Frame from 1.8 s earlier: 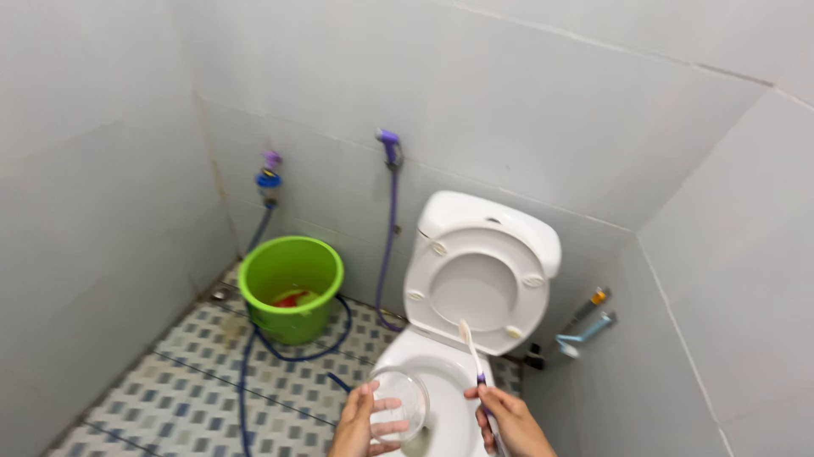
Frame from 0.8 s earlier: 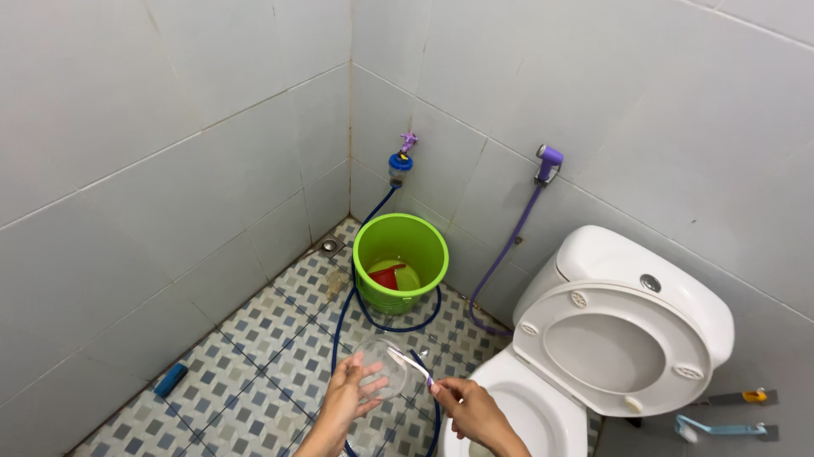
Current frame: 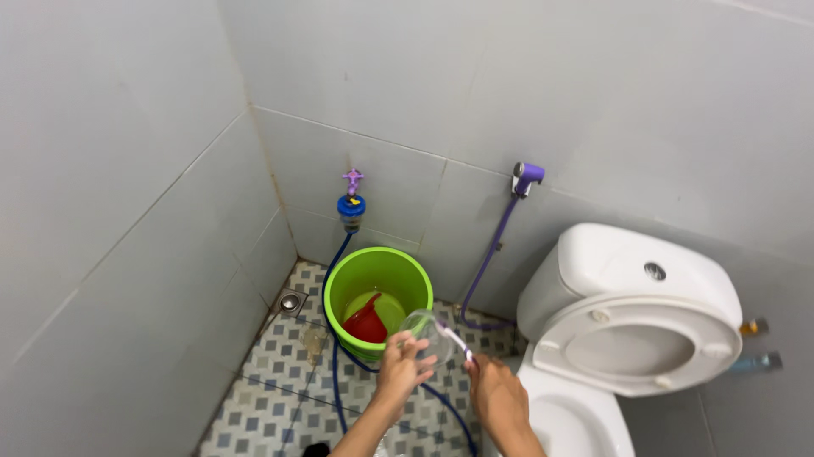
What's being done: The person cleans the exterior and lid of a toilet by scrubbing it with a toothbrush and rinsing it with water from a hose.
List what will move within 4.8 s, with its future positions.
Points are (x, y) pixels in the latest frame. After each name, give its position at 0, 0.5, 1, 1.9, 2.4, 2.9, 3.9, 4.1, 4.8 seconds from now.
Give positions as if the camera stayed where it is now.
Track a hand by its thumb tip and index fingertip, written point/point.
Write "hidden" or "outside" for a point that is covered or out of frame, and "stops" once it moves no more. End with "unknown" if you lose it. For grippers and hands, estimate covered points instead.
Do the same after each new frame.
purple and white toothbrush: (464, 349) (457, 337) (451, 377) (441, 343) (444, 367) (467, 377) (497, 388) (508, 398) (495, 409)
small clear plastic cup: (426, 338) (436, 322) (436, 345) (433, 317) (432, 340) (446, 356) (461, 369) (460, 373) (457, 377)
left hand: (410, 338)/(413, 333) (423, 321)/(426, 315) (423, 341)/(427, 336) (424, 312)/(429, 310) (427, 333)/(430, 332) (441, 352)/(441, 350) (456, 370)/(459, 367) (454, 372)/(456, 370) (451, 377)/(454, 374)
right hand: (469, 360)/(473, 361) (457, 347)/(457, 355) (449, 395)/(450, 405) (433, 350)/(429, 362) (438, 373)/(434, 384) unknown

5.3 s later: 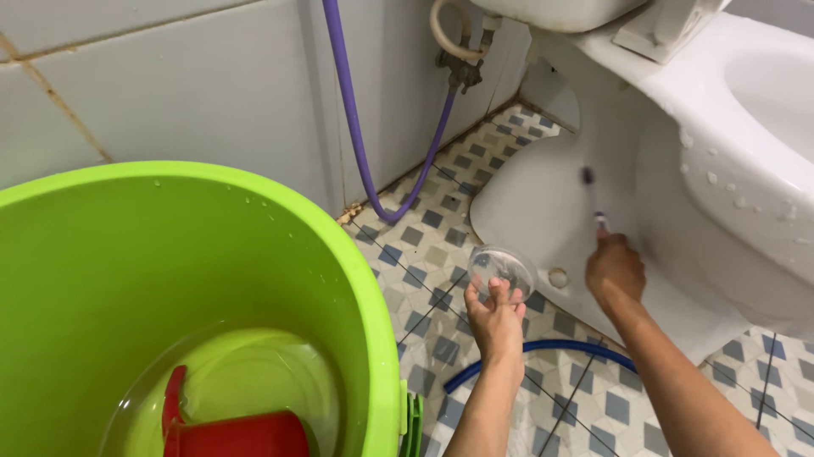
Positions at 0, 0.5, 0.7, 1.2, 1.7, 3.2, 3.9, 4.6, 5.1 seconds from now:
purple and white toothbrush: (600, 218) (583, 225) (546, 278) (550, 267) (573, 258) (616, 346) (667, 319) (630, 255) (618, 199)
small clear plastic cup: (501, 275) (487, 284) (483, 288) (473, 293) (476, 300) (503, 305) (518, 316) (512, 301) (501, 280)
left hand: (494, 282)/(479, 278) (483, 293)/(466, 287) (482, 296)/(465, 291) (470, 304)/(455, 297) (472, 308)/(457, 301) (500, 315)/(479, 303) (517, 327)/(496, 317) (513, 310)/(489, 299) (506, 289)/(481, 280)
right hand: (594, 242)/(598, 257) (585, 247)/(593, 260) (558, 275)/(572, 282) (559, 277)/(576, 283) (576, 279)/(585, 292) (625, 340)/(641, 358) (675, 343)/(689, 357) (631, 273)/(633, 289) (617, 222)/(605, 233)

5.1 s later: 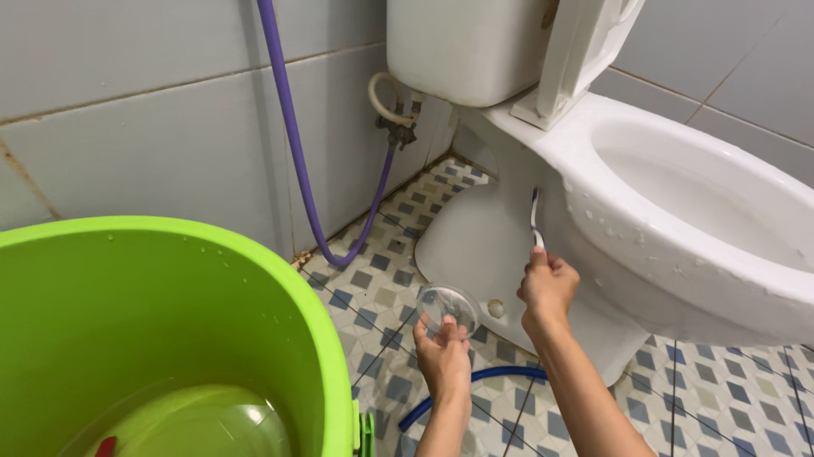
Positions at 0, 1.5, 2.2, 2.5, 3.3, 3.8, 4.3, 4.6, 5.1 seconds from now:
purple and white toothbrush: (537, 236) (549, 254) (574, 248) (579, 278) (603, 317) (615, 334) (545, 361) (582, 367) (661, 318)
small clear plastic cup: (446, 312) (453, 310) (462, 314) (476, 307) (490, 308) (493, 328) (490, 333) (491, 345) (509, 344)
left hand: (450, 320)/(429, 315) (456, 315)/(437, 308) (466, 321)/(445, 314) (478, 316)/(455, 305) (489, 317)/(468, 304) (487, 333)/(473, 320) (489, 344)/(474, 332) (486, 351)/(474, 342) (503, 350)/(489, 341)
right hand: (538, 255)/(530, 265) (551, 262)/(549, 259) (588, 274)/(576, 282) (594, 292)/(592, 307) (616, 322)/(624, 339) (628, 343)/(632, 356) (562, 371)/(564, 387) (604, 383)/(606, 406) (677, 346)/(691, 349)

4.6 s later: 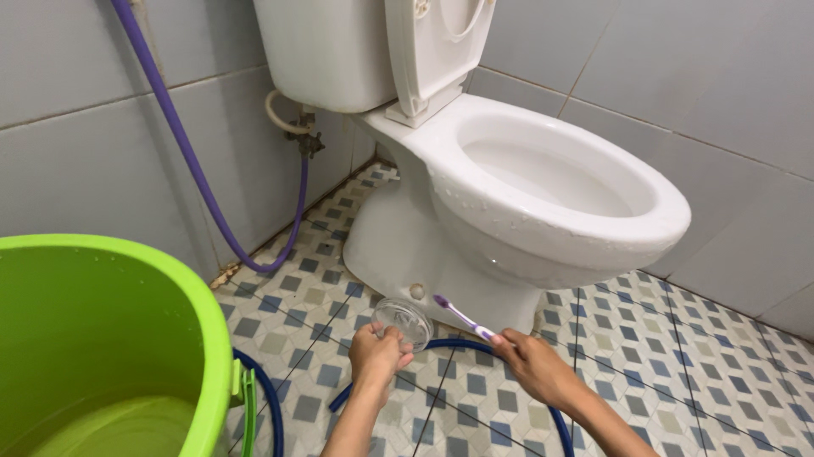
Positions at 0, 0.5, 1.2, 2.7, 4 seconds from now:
purple and white toothbrush: (480, 330) (535, 277) (524, 298) (492, 298) (442, 326)
small clear plastic cup: (401, 325) (416, 321) (410, 326) (395, 344) (384, 339)
left hand: (395, 330)/(387, 325) (409, 326)/(400, 322) (402, 333)/(393, 326) (388, 350)/(379, 346) (376, 346)/(368, 342)
right hand: (496, 340)/(502, 360) (546, 298)/(560, 299) (532, 304)/(552, 310) (502, 312)/(517, 319) (446, 330)/(446, 349)

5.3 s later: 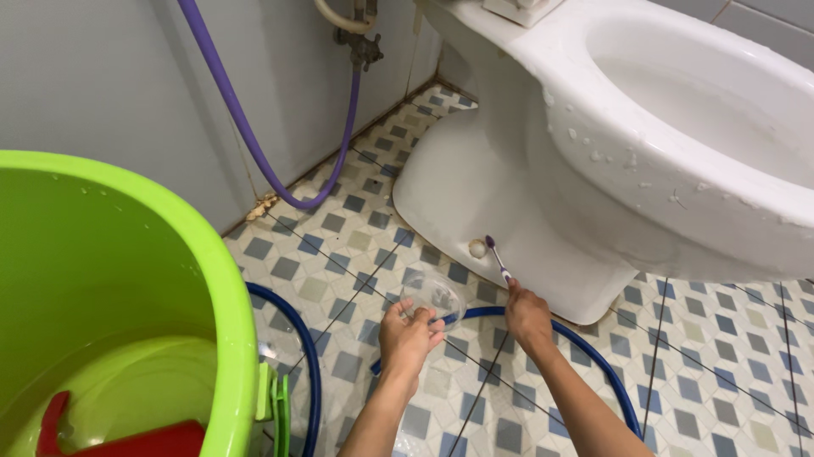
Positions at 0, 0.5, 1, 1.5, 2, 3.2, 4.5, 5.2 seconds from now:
purple and white toothbrush: (505, 273) (486, 276) (493, 277) (500, 287) (505, 264) (437, 278) (489, 273) (500, 264)
small clear plastic cup: (431, 301) (429, 297) (433, 298) (430, 302) (433, 301) (369, 282) (404, 291) (422, 296)
left hand: (425, 310)/(413, 301) (424, 307)/(413, 298) (426, 304)/(415, 296) (424, 310)/(412, 302) (428, 309)/(416, 300) (365, 301)/(351, 295) (400, 304)/(387, 296) (416, 308)/(404, 298)
right hand: (511, 279)/(512, 308) (496, 284)/(505, 304) (503, 283)/(509, 304) (509, 289)/(524, 308) (508, 270)/(523, 294) (436, 270)/(420, 286) (501, 280)/(512, 280) (524, 264)/(528, 265)

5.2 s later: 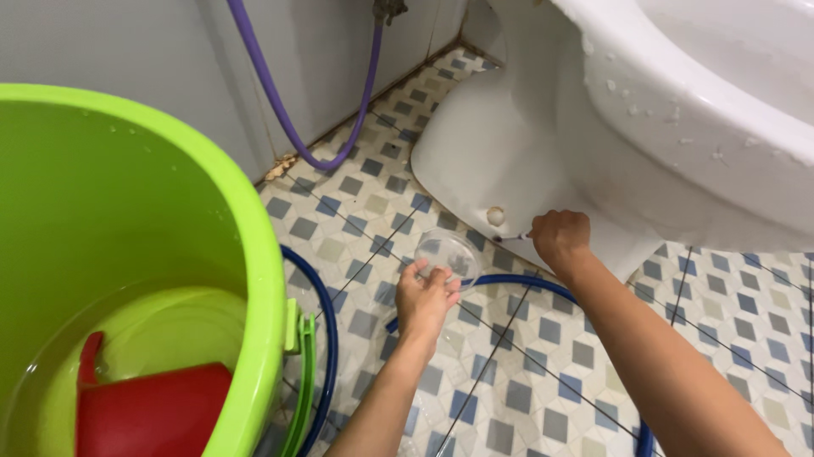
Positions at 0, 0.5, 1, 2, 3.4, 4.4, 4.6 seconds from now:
purple and white toothbrush: (524, 236) (547, 236) (509, 282) (542, 290) (616, 251) (614, 289) (644, 262)
small clear plastic cup: (446, 260) (449, 277) (447, 282) (437, 285) (474, 265) (528, 271) (515, 270)
left hand: (440, 271)/(427, 262) (438, 283)/(428, 272) (446, 287)/(433, 278) (437, 290)/(421, 281) (473, 279)/(456, 265) (529, 279)/(505, 264) (516, 280)/(494, 265)
right hand: (549, 237)/(554, 240) (560, 240)/(577, 246) (522, 283)/(535, 311) (553, 291)/(559, 323) (634, 271)/(640, 280) (643, 291)/(650, 299) (668, 276)/(677, 289)

